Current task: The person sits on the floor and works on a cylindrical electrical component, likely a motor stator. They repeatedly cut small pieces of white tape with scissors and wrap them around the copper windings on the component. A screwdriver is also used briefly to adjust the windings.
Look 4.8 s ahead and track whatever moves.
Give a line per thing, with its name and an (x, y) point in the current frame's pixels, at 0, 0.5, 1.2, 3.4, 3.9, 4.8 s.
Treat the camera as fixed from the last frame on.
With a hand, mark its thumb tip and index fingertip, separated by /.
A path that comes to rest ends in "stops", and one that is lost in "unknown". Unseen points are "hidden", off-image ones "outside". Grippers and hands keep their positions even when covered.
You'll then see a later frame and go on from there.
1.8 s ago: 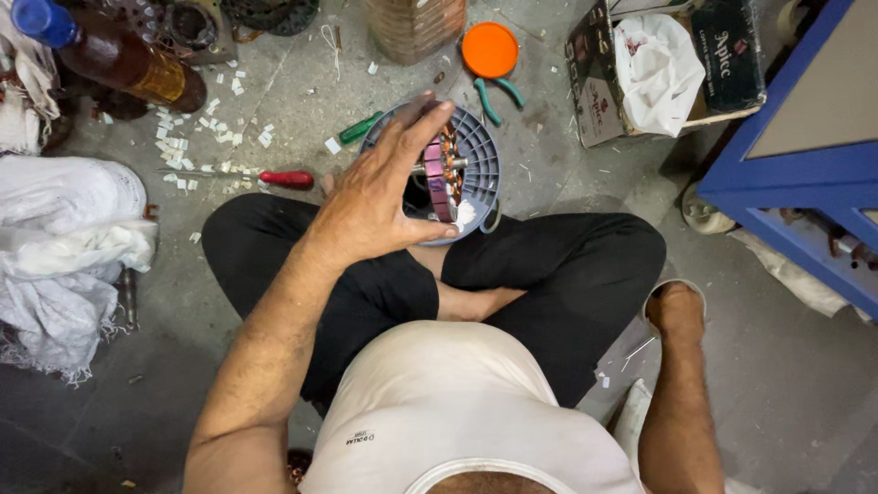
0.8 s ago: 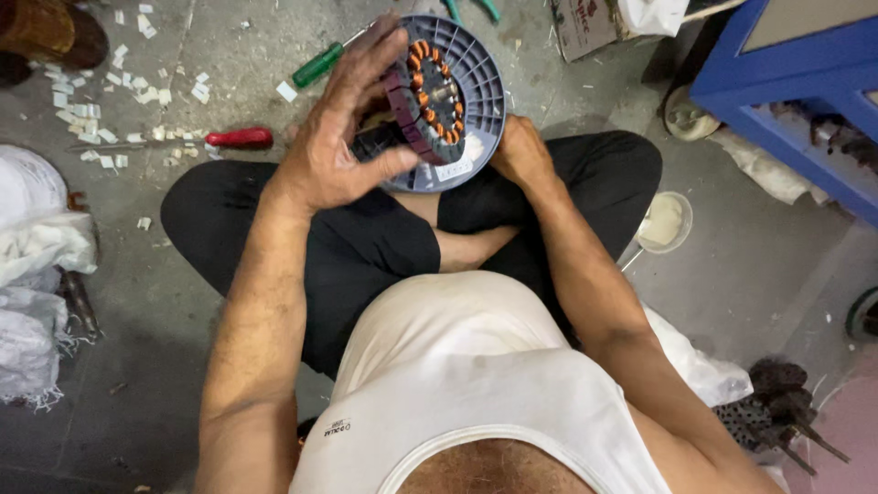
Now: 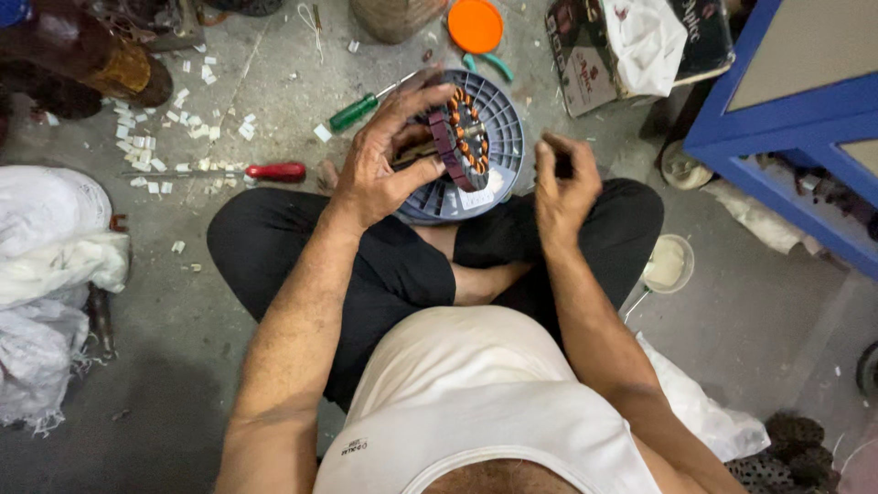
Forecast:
right hand: (538, 142)/(542, 136) (475, 149)/(480, 145) (475, 129)/(482, 149) (634, 266)/(638, 251) (630, 260)/(636, 253) (533, 244)/(533, 216)

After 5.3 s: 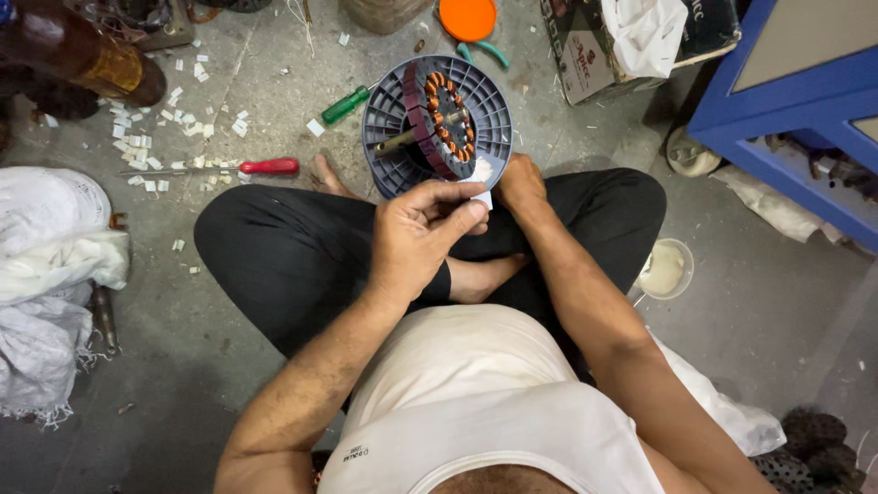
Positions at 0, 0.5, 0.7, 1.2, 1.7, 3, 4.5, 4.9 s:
blue-handled scissors: (512, 171) (528, 163) (538, 213) (522, 228) (522, 227) (490, 204) stops
small white insulation piece: (481, 200) (495, 177) (514, 167) (522, 162) (519, 160) (481, 221) (471, 219) (470, 225)
left hand: (479, 209)/(481, 190) (493, 184)/(492, 164) (510, 173)/(511, 154) (517, 167)/(519, 149) (517, 167)/(519, 149) (471, 227)/(471, 208) (473, 239)/(468, 220) (461, 235)/(461, 219)
right hand: (481, 171)/(487, 159) (517, 215)/(525, 162) (521, 278)/(536, 205) (510, 297)/(526, 222) (510, 302)/(526, 223) (489, 234)/(487, 212) (487, 233)/(482, 206) (481, 231)/(483, 218)

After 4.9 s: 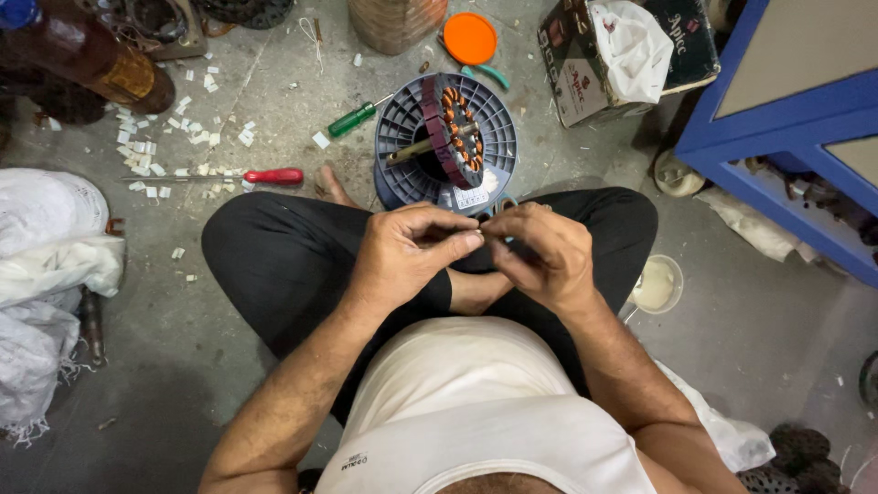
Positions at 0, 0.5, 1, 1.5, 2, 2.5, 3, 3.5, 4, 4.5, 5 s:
small white insulation piece: (480, 231) (469, 228) (469, 200) (467, 150) (465, 144) (462, 141) (458, 137) stops
left hand: (472, 240)/(471, 226) (460, 233)/(460, 221) (458, 216)/(458, 198) (429, 163)/(425, 77) (446, 164)/(440, 89) (437, 151)/(440, 90) (441, 151)/(442, 93) (440, 147)/(440, 92) (440, 148)/(440, 93) (435, 155)/(421, 120) (440, 155)/(436, 143)
right hand: (490, 237)/(493, 224) (484, 242)/(482, 223) (478, 217)/(476, 195) (470, 165)/(475, 139) (469, 160)/(478, 146) (470, 168)/(468, 149) (467, 167)/(468, 146) (463, 157)/(467, 141) (463, 158)/(465, 144) (470, 146)/(469, 130) (462, 147)/(465, 134)

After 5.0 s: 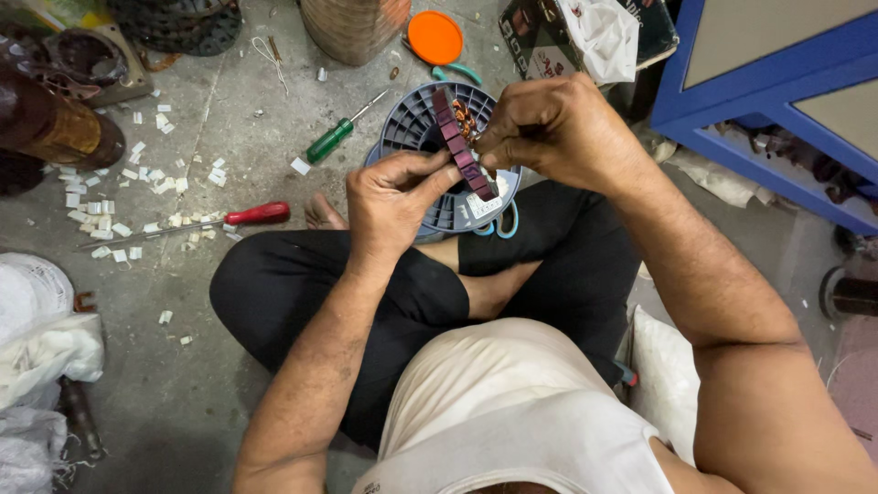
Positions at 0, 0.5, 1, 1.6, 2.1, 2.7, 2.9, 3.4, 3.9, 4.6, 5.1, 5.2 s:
purple motor stator with copper windings: (462, 145) (463, 144) (468, 146) (482, 153) (468, 150) (469, 149) (469, 148) (469, 148) (465, 151) (466, 149) (468, 149) (468, 142)
left hand: (455, 170)/(448, 158) (449, 164)/(438, 144) (458, 195)/(420, 103) (499, 213)/(471, 95) (489, 213)/(444, 87) (459, 179)/(442, 96) (461, 177)/(446, 97) (461, 177)/(447, 98) (464, 178)/(450, 99) (453, 163)/(449, 99) (448, 157)/(435, 94) (443, 160)/(428, 112)
right hand: (484, 160)/(486, 146) (488, 160)/(473, 127) (628, 186)/(642, 181) (617, 249)/(618, 237) (630, 243)/(629, 235) (636, 244)/(637, 242) (648, 238)/(647, 233) (587, 183)/(590, 171) (486, 160)/(491, 151) (482, 138)/(491, 151) (499, 145)/(492, 143) (521, 161)/(511, 149)

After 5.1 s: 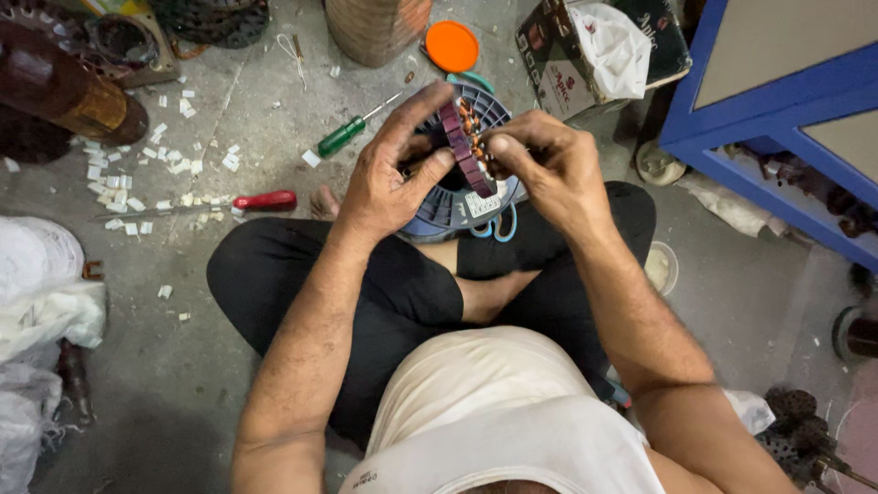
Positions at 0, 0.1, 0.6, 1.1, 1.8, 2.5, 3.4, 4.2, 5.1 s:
blue-handled scissors: (494, 221) (494, 221) (494, 221) (520, 231) (568, 249) (545, 264) (534, 254) (512, 241) (512, 241)
small white insulation piece: hidden hidden (524, 280) (505, 252) (540, 208) (552, 202) (520, 227) (517, 244) (514, 250)
left hand: (447, 152)/(437, 88) (441, 153)/(428, 104) (521, 285)/(526, 265) (502, 259)/(502, 239) (538, 214)/(535, 199) (550, 205)/(549, 192) (517, 229)/(522, 211) (512, 249)/(515, 233) (508, 255)/(507, 242)
right hand: (497, 143)/(491, 142) (519, 161)/(509, 149) (537, 278)/(538, 250) (479, 201)/(485, 199) (548, 311)/(538, 235) (529, 333)/(547, 242) (511, 274)/(528, 216) (519, 253)/(520, 237) (519, 256)/(522, 239)

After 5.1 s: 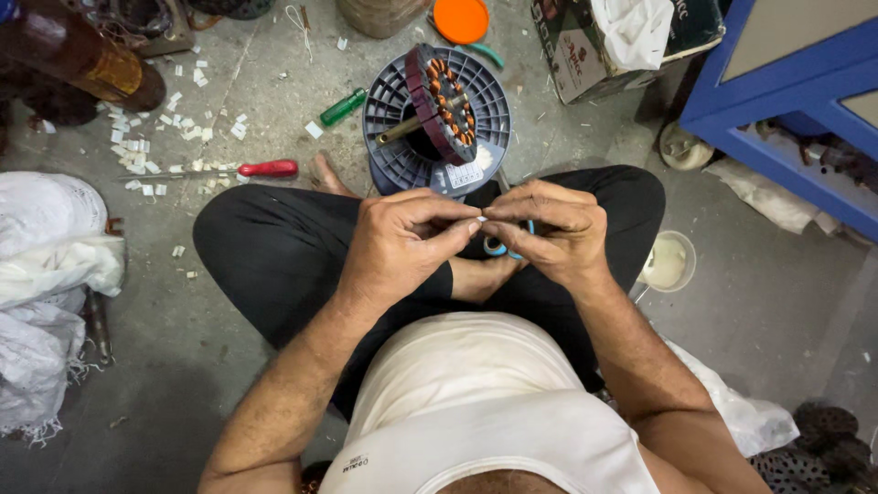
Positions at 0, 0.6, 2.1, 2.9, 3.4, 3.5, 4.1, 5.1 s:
small white insulation piece: (481, 220) (482, 216) (461, 122) (448, 113) (444, 110) (444, 111) hidden (444, 116)
left hand: (473, 224)/(473, 210) (474, 225)/(474, 210) (411, 136)/(398, 55) (438, 137)/(425, 62) (427, 124)/(425, 64) (428, 124)/(424, 63) (429, 123)/(422, 64) (430, 134)/(425, 118)
right hand: (490, 227)/(493, 209) (488, 222)/(489, 200) (468, 141)/(469, 115) (459, 128)/(460, 112) (455, 130)/(452, 112) (456, 132)/(453, 109) (458, 129)/(462, 112) (455, 124)/(454, 104)

